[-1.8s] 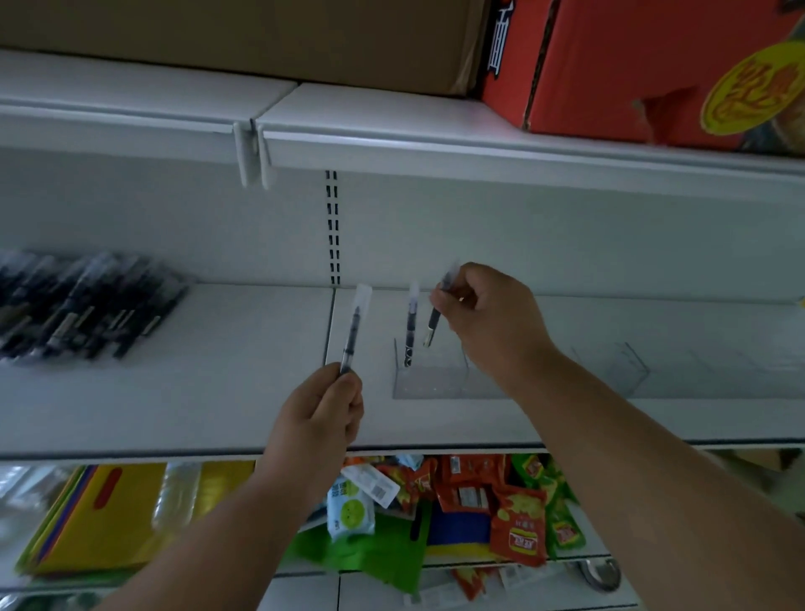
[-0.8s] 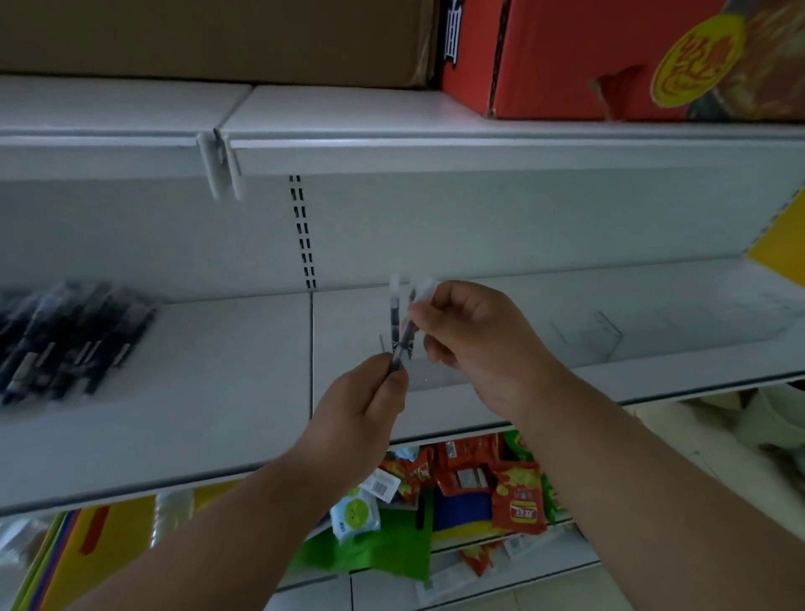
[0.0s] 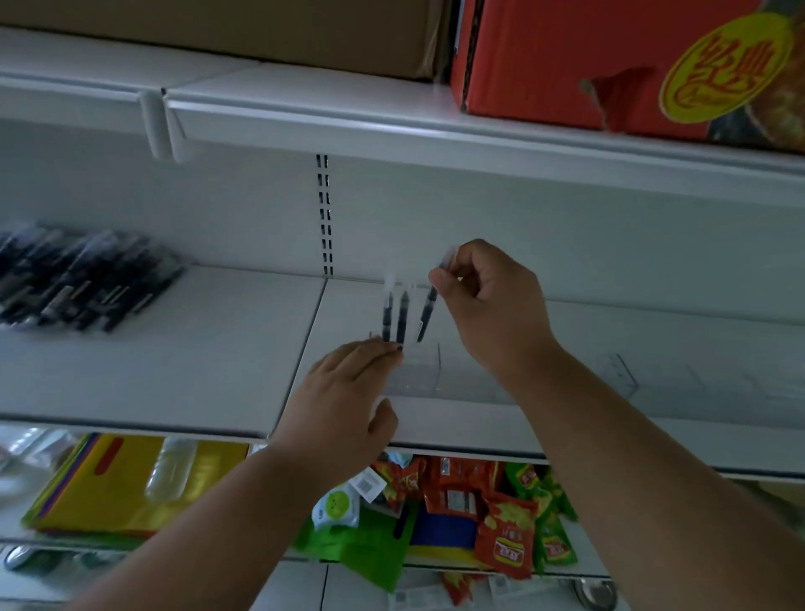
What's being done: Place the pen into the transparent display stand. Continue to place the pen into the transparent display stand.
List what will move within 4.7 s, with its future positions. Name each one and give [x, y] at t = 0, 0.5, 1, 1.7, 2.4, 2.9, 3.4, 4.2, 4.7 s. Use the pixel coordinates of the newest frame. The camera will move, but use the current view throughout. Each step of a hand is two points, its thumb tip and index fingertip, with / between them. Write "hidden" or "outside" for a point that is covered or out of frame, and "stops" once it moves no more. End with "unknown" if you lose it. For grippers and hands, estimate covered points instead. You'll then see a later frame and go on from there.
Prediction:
black pen with clear cap: [431, 300] [416, 323] stops
black pen with clear cap: hidden hidden hidden hidden hidden hidden hidden [16, 249] outside
left hand: [382, 403]/[393, 357] [389, 403]/[392, 360] [344, 418]/[350, 379] outside outside outside outside outside outside
right hand: [435, 273]/[445, 283] [421, 314]/[434, 315] [384, 338]/[400, 312] outside outside outside outside [1, 271]/[36, 253] outside

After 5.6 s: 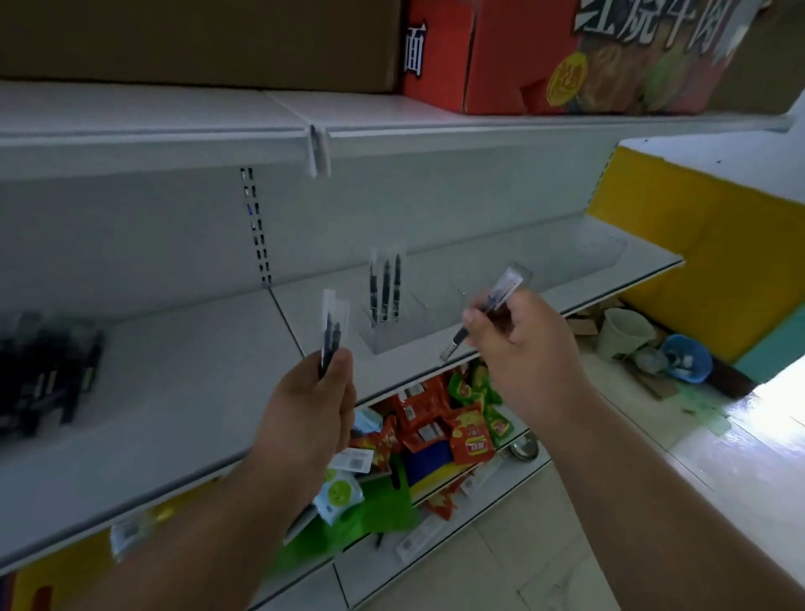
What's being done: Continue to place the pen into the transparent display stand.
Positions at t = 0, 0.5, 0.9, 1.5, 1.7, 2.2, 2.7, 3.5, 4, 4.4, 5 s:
black pen with clear cap: [483, 312] [435, 253] [414, 269] [410, 275] stops
black pen with clear cap: [338, 338] [336, 315] [351, 322] [379, 316] [418, 309] [444, 244] [423, 274] stops
black pen with clear cap: [327, 334] [327, 311] [343, 321] [371, 317] [408, 316] [380, 312] [371, 314] [451, 274] [439, 245] [437, 259] [433, 276]
left hand: [339, 350]/[336, 387] [350, 320]/[359, 340] [376, 333]/[387, 346] [397, 332]/[419, 340] [433, 329]/[449, 345] [404, 329]/[423, 335] [397, 331]/[417, 334] [450, 302]/[456, 312] [431, 325]/[415, 307] [421, 339]/[415, 307] [427, 335]/[415, 299]
right hand: [469, 306]/[469, 312] [433, 239]/[436, 252] [410, 256]/[418, 264] [418, 268]/[424, 273] [424, 290]/[429, 303] [452, 215]/[455, 225] [422, 251]/[428, 258] [469, 231]/[476, 245] [449, 216]/[445, 218] [442, 231]/[438, 233] [454, 264]/[457, 248]

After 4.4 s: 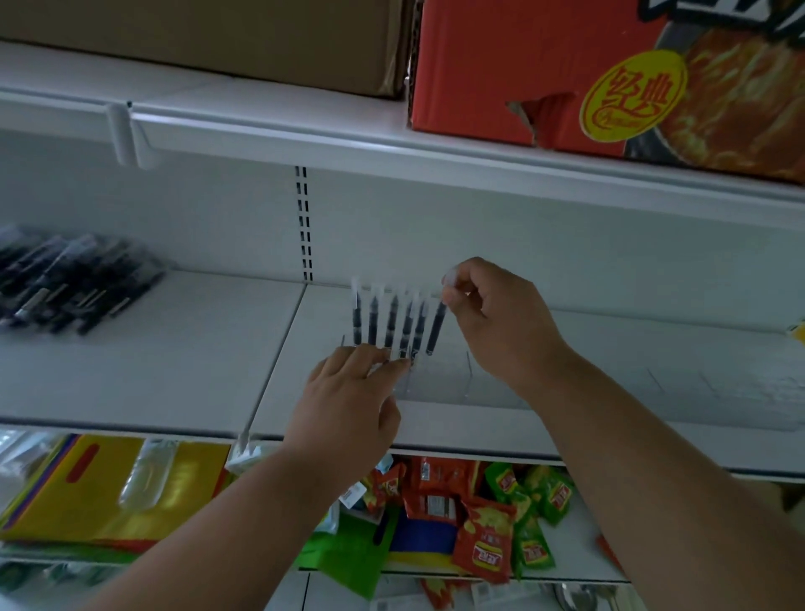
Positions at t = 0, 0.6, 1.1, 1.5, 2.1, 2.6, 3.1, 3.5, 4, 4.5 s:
black pen with clear cap: [439, 317] [435, 334] stops
left hand: [384, 404]/[397, 363] [385, 403]/[394, 354] [222, 496]/[224, 457] outside outside outside outside outside outside outside
right hand: [447, 286]/[445, 287] [441, 333]/[457, 314] [275, 395]/[287, 354] outside outside outside outside outside outside outside

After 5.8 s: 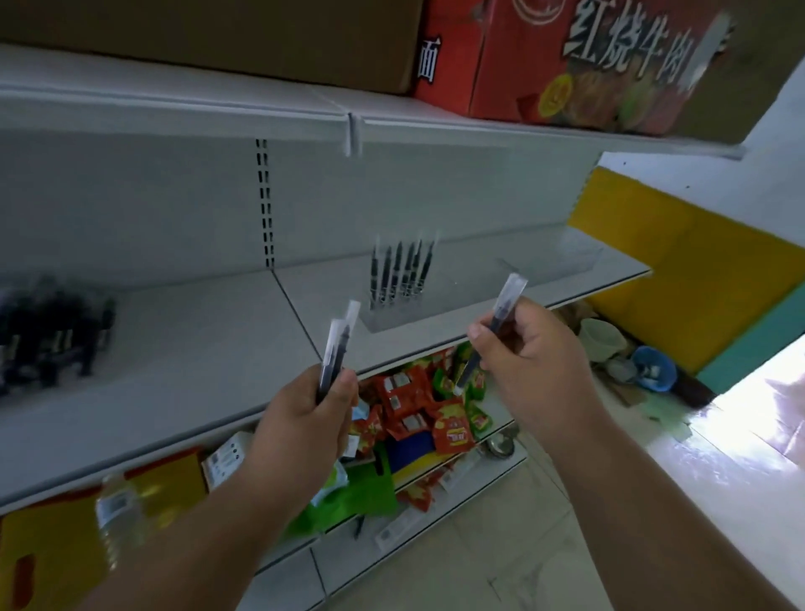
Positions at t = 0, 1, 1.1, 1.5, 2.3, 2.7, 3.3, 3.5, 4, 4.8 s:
black pen with clear cap: [492, 330] [449, 236] [449, 238] [434, 260] stops
black pen with clear cap: [343, 345] [391, 278] [399, 281] [396, 288] [473, 225] [456, 230] [444, 256] stops
black pen with clear cap: [328, 360] [397, 290] [405, 294] [400, 299] [438, 283] [429, 282] [417, 293] [446, 284] [492, 229] [460, 255]
left hand: [345, 368]/[341, 406] [403, 299]/[422, 316] [410, 302]/[434, 315] [409, 312]/[426, 321] [445, 301]/[461, 308] [438, 298]/[451, 306] [425, 310]/[439, 321] [447, 302]/[465, 312] [452, 289]/[446, 283] [448, 308]/[433, 285]
right hand: [473, 325]/[478, 334] [445, 226]/[447, 234] [444, 227]/[447, 234] [427, 256]/[435, 258] [482, 207]/[482, 217] [457, 215]/[463, 221] [455, 248]/[463, 251] [462, 260]/[459, 267] [502, 203]/[495, 215] [456, 242]/[458, 247]

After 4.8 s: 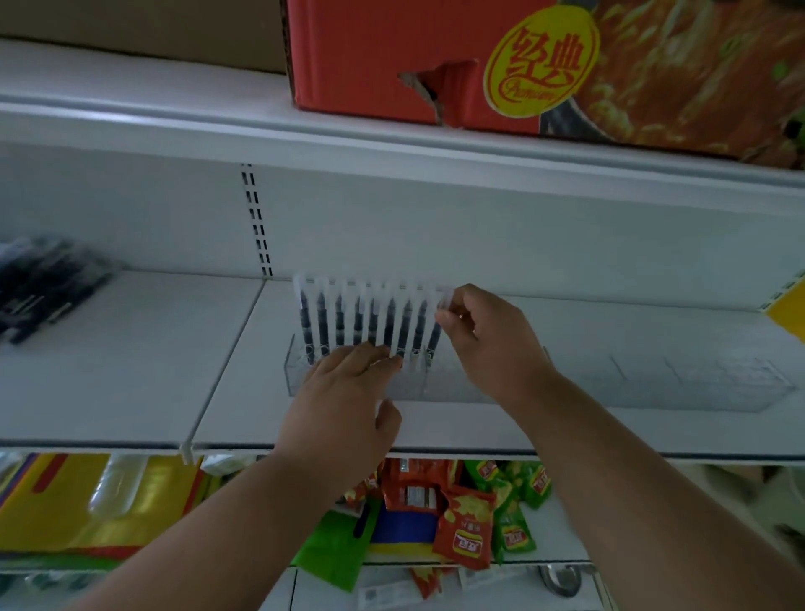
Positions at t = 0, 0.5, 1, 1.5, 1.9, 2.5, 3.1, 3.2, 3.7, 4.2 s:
left hand: [386, 403]/[394, 359] [384, 408]/[388, 362] [172, 478]/[185, 443] outside outside outside outside outside outside outside
right hand: [439, 310]/[446, 316] [430, 364]/[443, 335] [207, 387]/[221, 354] outside outside outside outside outside outside outside

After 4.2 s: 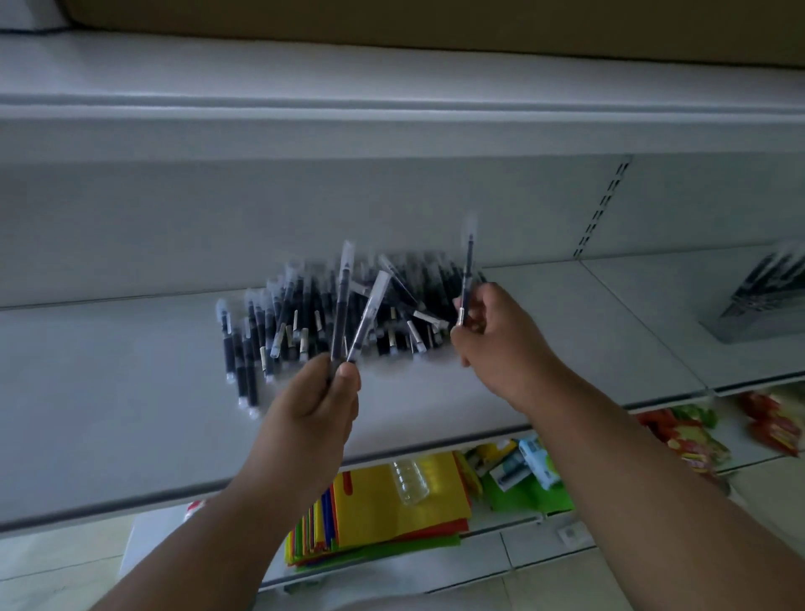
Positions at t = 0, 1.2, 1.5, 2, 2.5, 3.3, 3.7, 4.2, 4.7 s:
black pen with clear cap: [468, 273] outside outside outside outside outside outside outside outside
black pen with clear cap: [367, 317] [804, 345] outside outside outside outside outside outside outside
black pen with clear cap: [342, 300] [793, 325] outside outside outside outside outside outside outside
left hand: [348, 368]/[347, 404] [785, 378]/[800, 409] outside outside outside outside outside outside outside
right hand: [455, 323]/[455, 306] outside outside outside outside outside outside outside outside

